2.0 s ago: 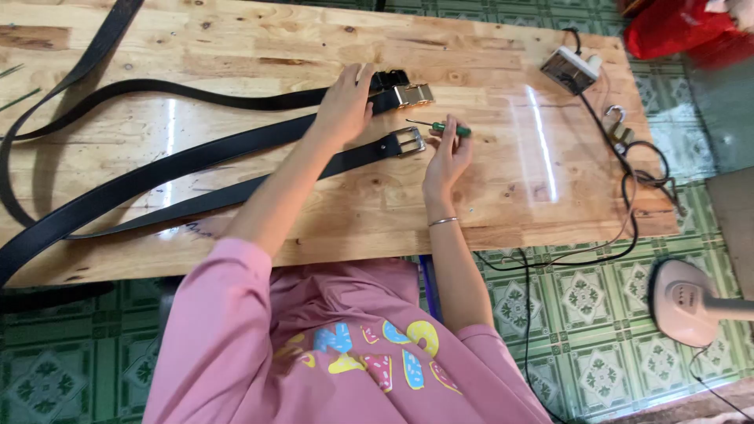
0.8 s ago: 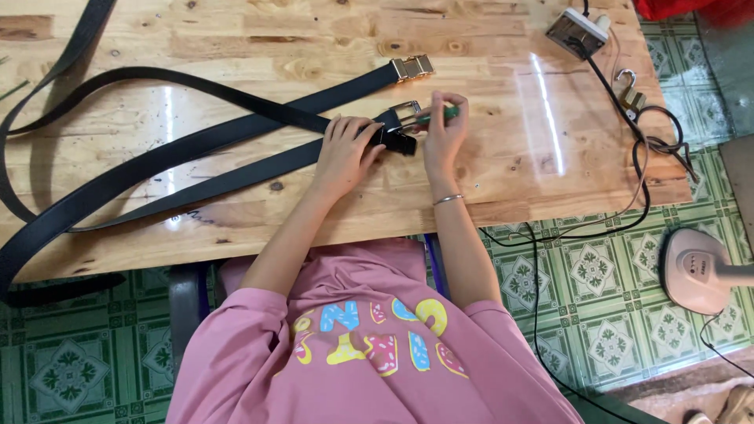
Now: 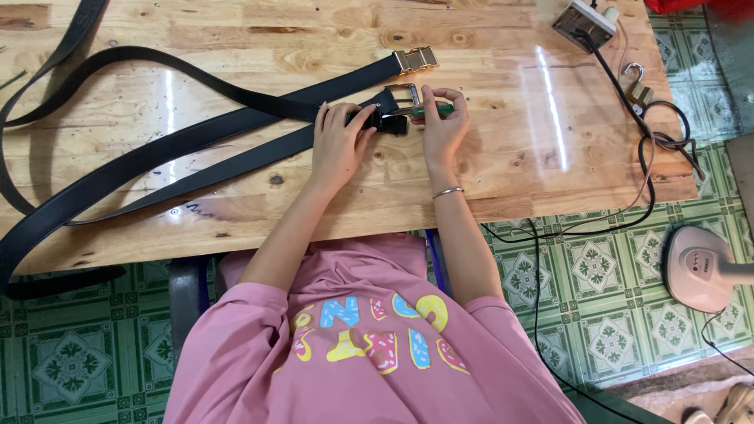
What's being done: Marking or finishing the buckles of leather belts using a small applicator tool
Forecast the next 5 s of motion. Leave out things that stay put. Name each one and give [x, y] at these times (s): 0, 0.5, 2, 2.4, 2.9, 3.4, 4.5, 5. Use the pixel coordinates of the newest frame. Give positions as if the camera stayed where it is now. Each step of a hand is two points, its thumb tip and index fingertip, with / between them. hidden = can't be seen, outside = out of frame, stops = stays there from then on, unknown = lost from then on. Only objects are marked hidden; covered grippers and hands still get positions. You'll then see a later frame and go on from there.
green-handled screwdriver: [424, 111] [421, 113] [365, 92] [420, 93] [398, 104] [421, 99] [448, 86] [450, 88]
black clamp buckle: [390, 124] [390, 123] hidden [392, 124] [380, 117] [386, 120] [433, 82] [436, 85]
black leather belt strap with square-cut end: [141, 53] [141, 52] [131, 54] [122, 56] [132, 56] stops
left hand: [374, 127]/[373, 108] [374, 124]/[372, 107] [378, 130]/[372, 115] [376, 133]/[378, 116] [372, 130]/[378, 112] [376, 133]/[363, 107] [363, 116]/[363, 95] [364, 118]/[366, 102]
right hand: [427, 88]/[434, 93] [433, 92]/[423, 97] [350, 93]/[356, 89] [428, 53]/[409, 63] [400, 69]/[385, 80] [433, 60]/[407, 71] [420, 89]/[433, 71] [428, 95]/[443, 81]

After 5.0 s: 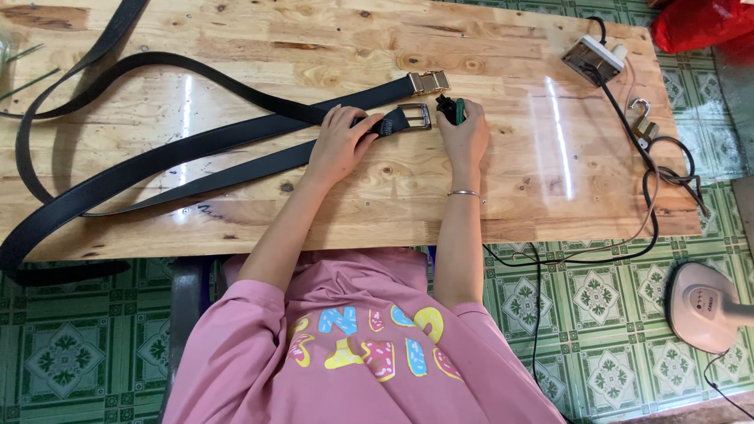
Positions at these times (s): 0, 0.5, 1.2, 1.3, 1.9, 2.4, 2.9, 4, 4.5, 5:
green-handled screwdriver: [459, 111] [487, 106] [431, 107] [431, 107] [426, 108] [415, 92] [408, 94] [412, 106] [414, 102] [419, 100]
black clamp buckle: [447, 107] [467, 105] [473, 117] stops
left hand: [375, 133]/[378, 118] [368, 123]/[368, 117] [389, 137]/[375, 115] [389, 136]/[375, 121] [388, 141]/[378, 125] [391, 139]/[378, 123] stops
right hand: [439, 116]/[453, 104] [481, 89]/[469, 93] [423, 98]/[410, 111] [425, 99]/[411, 110] [420, 101]/[411, 102] [402, 97]/[422, 75] [405, 94]/[404, 80] [422, 99]/[428, 78] [400, 101]/[409, 88] [418, 96]/[425, 85]

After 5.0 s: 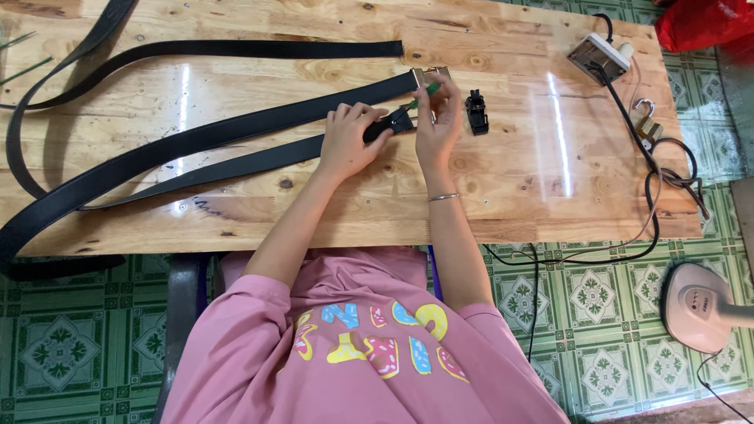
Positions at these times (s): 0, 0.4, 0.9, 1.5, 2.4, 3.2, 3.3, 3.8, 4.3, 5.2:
green-handled screwdriver: [424, 95] [427, 92] [427, 93] [434, 91] [442, 99] hidden hidden hidden hidden [414, 112]
right hand: [423, 91]/[431, 79] [421, 93]/[442, 69] [416, 93]/[426, 78] [424, 95]/[437, 69] [446, 89]/[462, 71] [403, 104]/[397, 96] [401, 104]/[397, 96] [406, 102]/[397, 97] [414, 102]/[406, 96] [401, 109]/[399, 101]

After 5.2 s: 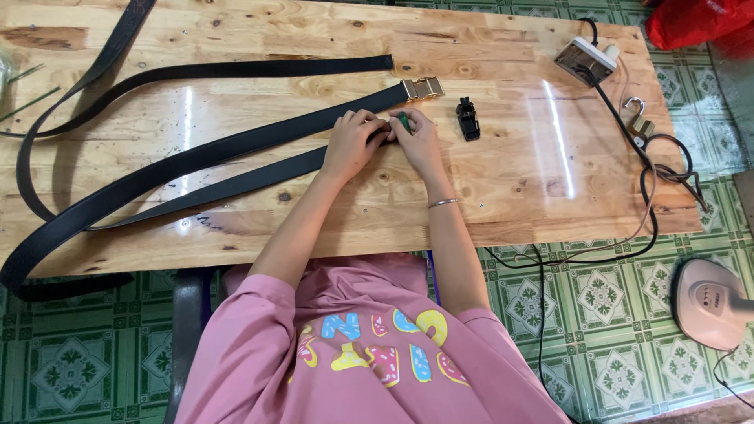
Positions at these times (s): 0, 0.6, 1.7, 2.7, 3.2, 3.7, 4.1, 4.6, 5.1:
green-handled screwdriver: [404, 121] hidden [458, 117] [416, 126] [413, 125] [426, 121] [438, 116] [426, 120] [450, 116]
metal pin buckle with leather tab: [405, 121] [409, 117] [411, 125] [403, 127] [398, 126] [408, 124] [418, 113] [406, 120] [429, 107]
left hand: [386, 133]/[383, 129] [385, 126]/[383, 121] [381, 129]/[379, 123] [390, 139]/[388, 120] [386, 130]/[386, 119] [388, 127]/[386, 119] [392, 136]/[388, 123] [393, 118]/[395, 112] [390, 124]/[395, 108]
right hand: [392, 120]/[390, 112] [392, 121]/[389, 120] [447, 115]/[449, 116] [393, 124]/[395, 112] [399, 127]/[398, 110] [412, 117]/[409, 104] [426, 109]/[424, 97] [410, 114]/[407, 101] [438, 106]/[438, 93]

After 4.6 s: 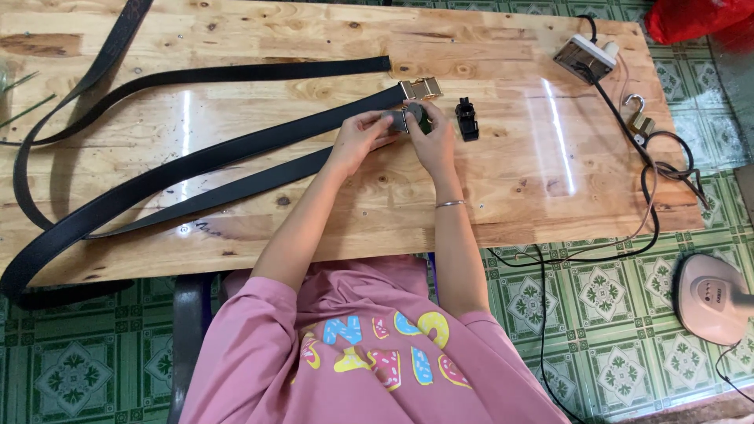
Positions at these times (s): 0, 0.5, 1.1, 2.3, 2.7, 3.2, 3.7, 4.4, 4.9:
green-handled screwdriver: [424, 120] [449, 116] [445, 118] [402, 126] [401, 126] [401, 125] [402, 126] [399, 134] [394, 133]
metal pin buckle with leather tab: [404, 120] [428, 107] [419, 112] [382, 126] [382, 125] [382, 125] [383, 126] [382, 136] [381, 137]
left hand: [391, 119]/[393, 113] [389, 125]/[393, 108] [394, 118]/[396, 114] [368, 122]/[371, 120] [371, 122]/[373, 120] [370, 128]/[370, 114] [368, 129]/[357, 106] [372, 138]/[370, 112] [374, 140]/[374, 118]
right hand: [409, 114]/[405, 101] [436, 106]/[436, 93] [428, 106]/[428, 94] [390, 123]/[381, 109] [390, 123]/[381, 109] [389, 123]/[381, 110] [391, 123]/[384, 109] [386, 136]/[376, 123] [381, 141]/[371, 122]

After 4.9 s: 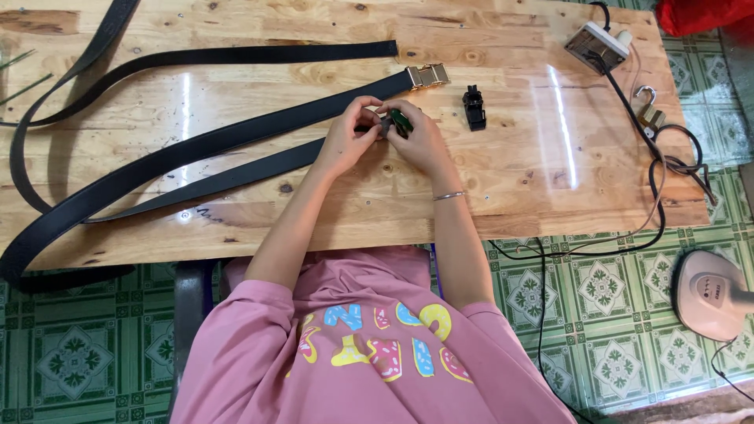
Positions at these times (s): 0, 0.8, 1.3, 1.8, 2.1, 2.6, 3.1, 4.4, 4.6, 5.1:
green-handled screwdriver: [401, 120] [426, 111] [417, 114] [419, 116] [417, 116] [417, 114] [436, 113] [428, 115] [426, 113] [420, 113]
metal pin buckle with leather tab: [386, 124] [412, 115] [404, 129] [403, 129] [398, 116] [402, 114] [416, 118] [405, 116] stops
left hand: [379, 127]/[380, 104] [391, 135]/[378, 119] [387, 133]/[387, 117] [388, 136]/[384, 112] [394, 130]/[392, 111] [395, 122]/[392, 109] [391, 121]/[391, 109] stops
right hand: [387, 128]/[376, 108] [411, 114]/[408, 94] [402, 120]/[397, 98] [401, 118]/[398, 98] [396, 123]/[394, 98] [398, 123]/[395, 95] [408, 123]/[418, 106] [400, 125]/[398, 111] [395, 121]/[397, 107] [394, 117]/[397, 107]

